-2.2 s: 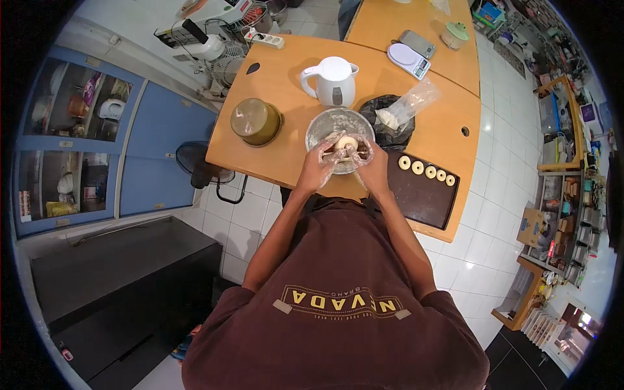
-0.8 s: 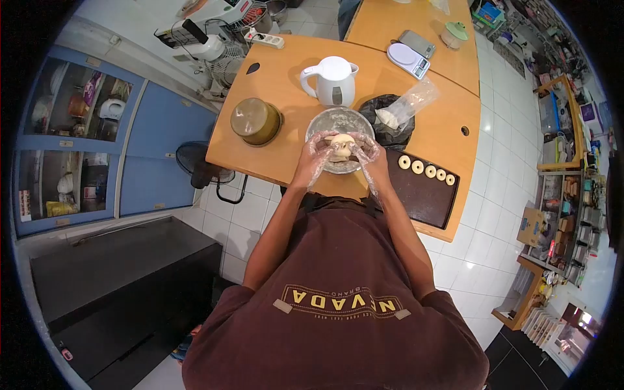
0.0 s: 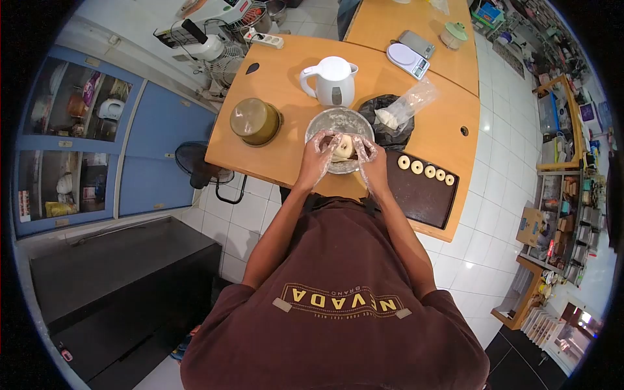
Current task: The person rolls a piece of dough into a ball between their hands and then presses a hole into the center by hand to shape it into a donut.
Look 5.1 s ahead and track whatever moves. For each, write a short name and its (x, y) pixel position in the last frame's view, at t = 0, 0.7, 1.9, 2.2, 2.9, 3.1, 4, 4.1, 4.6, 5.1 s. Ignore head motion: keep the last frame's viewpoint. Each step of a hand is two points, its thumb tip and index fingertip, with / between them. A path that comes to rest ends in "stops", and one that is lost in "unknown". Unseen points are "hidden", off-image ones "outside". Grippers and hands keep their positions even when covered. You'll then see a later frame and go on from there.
left hand: (338, 141)/(340, 136) (336, 141)/(338, 132) (327, 136)/(336, 135) (338, 148)/(340, 133) (329, 138)/(334, 130) (328, 138)/(336, 133) (327, 133)/(336, 129) (329, 135)/(336, 127) (337, 147)/(339, 130) (328, 149)/(331, 133)

